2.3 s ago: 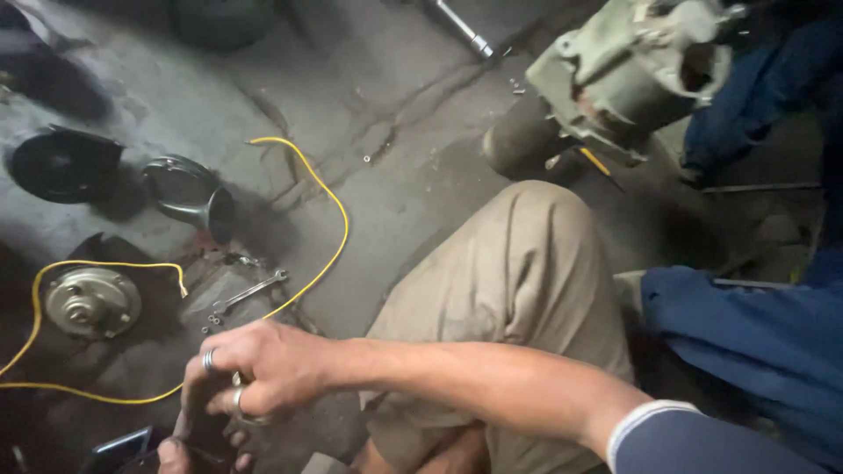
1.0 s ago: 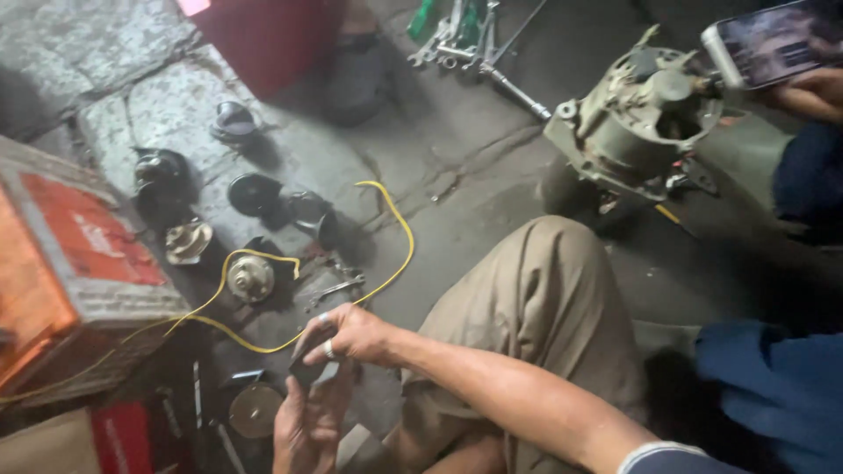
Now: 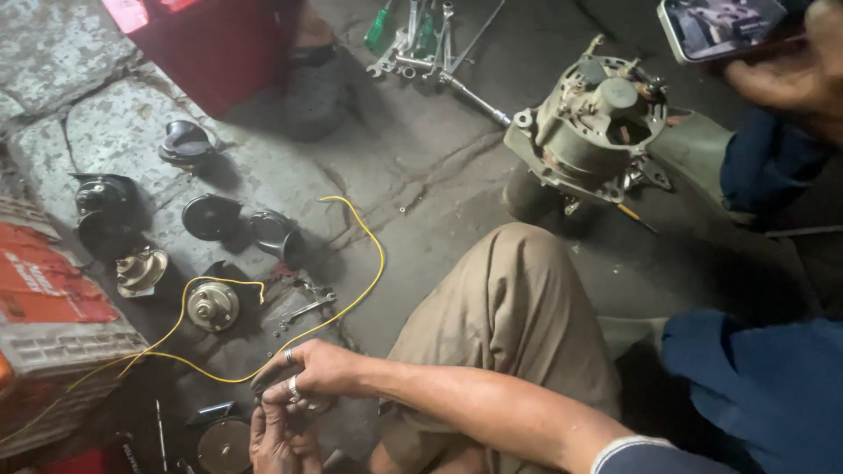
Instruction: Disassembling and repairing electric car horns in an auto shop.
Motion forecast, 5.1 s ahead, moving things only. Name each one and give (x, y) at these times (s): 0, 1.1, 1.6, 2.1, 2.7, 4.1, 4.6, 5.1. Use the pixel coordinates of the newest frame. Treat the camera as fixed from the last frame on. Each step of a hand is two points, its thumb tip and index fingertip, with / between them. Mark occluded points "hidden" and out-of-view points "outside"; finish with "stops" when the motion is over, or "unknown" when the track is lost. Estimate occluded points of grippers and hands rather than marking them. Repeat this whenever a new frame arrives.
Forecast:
small gray sandpaper piece: hidden hidden hidden hidden hidden (361, 347) (349, 336) (335, 341)
left hand: (266, 403)/(280, 391) (281, 398)/(295, 388) (298, 398)/(302, 387) (301, 392)/(295, 374) (300, 376)/(284, 371) (288, 353)/(299, 360) stops
right hand: (271, 398)/(256, 387) (272, 375)/(271, 373) (273, 367)/(272, 365) (274, 374)/(267, 370) (304, 343)/(305, 340) (345, 350)/(348, 347) (338, 338)/(342, 335) (332, 343)/(333, 338)

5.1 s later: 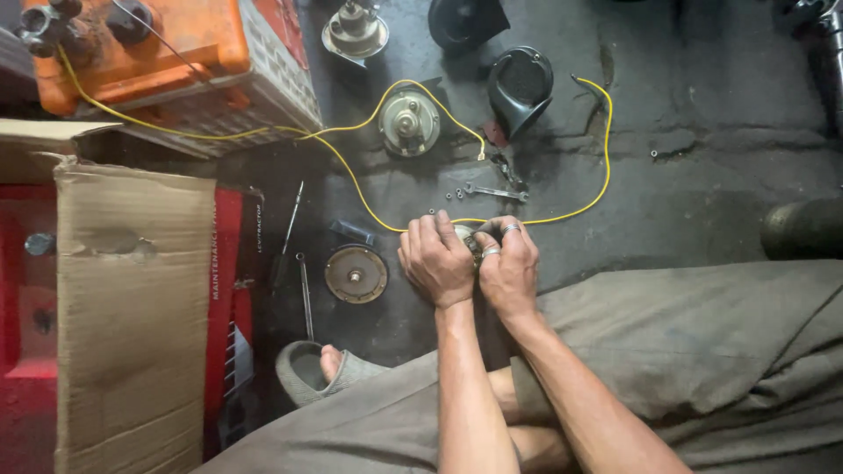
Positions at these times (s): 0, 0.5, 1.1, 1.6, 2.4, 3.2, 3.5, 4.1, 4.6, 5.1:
small gray sandpaper piece: (490, 234) (490, 236) (493, 237) (495, 236) (492, 237) (494, 232) (504, 233) (507, 225) (505, 241) (504, 237)

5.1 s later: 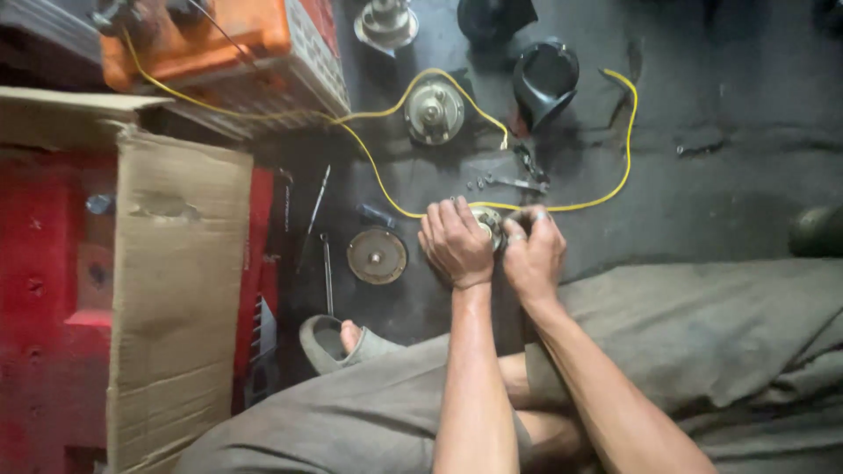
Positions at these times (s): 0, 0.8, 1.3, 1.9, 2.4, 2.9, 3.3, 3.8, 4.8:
round silver horn housing: (483, 229) (484, 226) (482, 223) (483, 231) (482, 225) (483, 224) (483, 229) (483, 218) (489, 307)
small gray sandpaper piece: (520, 222) (527, 211) (517, 218) (523, 223) (519, 217) (522, 214) (519, 221) (520, 211) (580, 314)
left hand: (460, 196)/(456, 208) (460, 197)/(457, 210) (460, 196)/(457, 208) (459, 198)/(455, 208) (460, 198)/(455, 210) (462, 196)/(457, 207) (463, 195)/(459, 205) (463, 196)/(458, 205) (439, 286)/(474, 256)
right hand: (511, 216)/(519, 214) (515, 211)/(521, 211) (506, 214)/(514, 212) (509, 215)/(518, 216) (507, 218)/(517, 217) (508, 212)/(520, 211) (508, 212)/(521, 209) (508, 217)/(523, 211) (588, 290)/(583, 287)

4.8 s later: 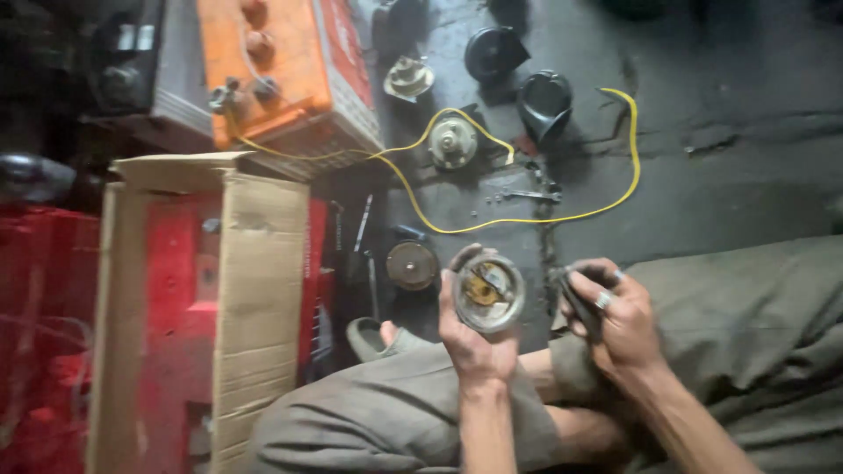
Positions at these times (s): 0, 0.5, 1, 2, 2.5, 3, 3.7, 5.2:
round silver horn housing: (487, 291) (500, 303) (496, 307) (507, 312) (514, 303) (509, 252) (522, 243) (507, 269)
small gray sandpaper piece: (578, 298) (510, 331) (495, 341) (533, 311) (524, 300) hidden hidden hidden
left hand: (443, 275)/(473, 250) (474, 303)/(486, 294) (475, 296)/(490, 297) (458, 276)/(494, 278) (467, 271)/(506, 268) (469, 246)/(504, 229) (472, 241)/(510, 214) (488, 249)/(502, 245)
right hand: (582, 276)/(579, 274) (519, 351)/(520, 330) (509, 366)/(502, 349) (536, 359)/(509, 329) (540, 359)/(500, 322) (515, 272)/(499, 257) (547, 254)/(514, 240) (515, 289)/(498, 273)

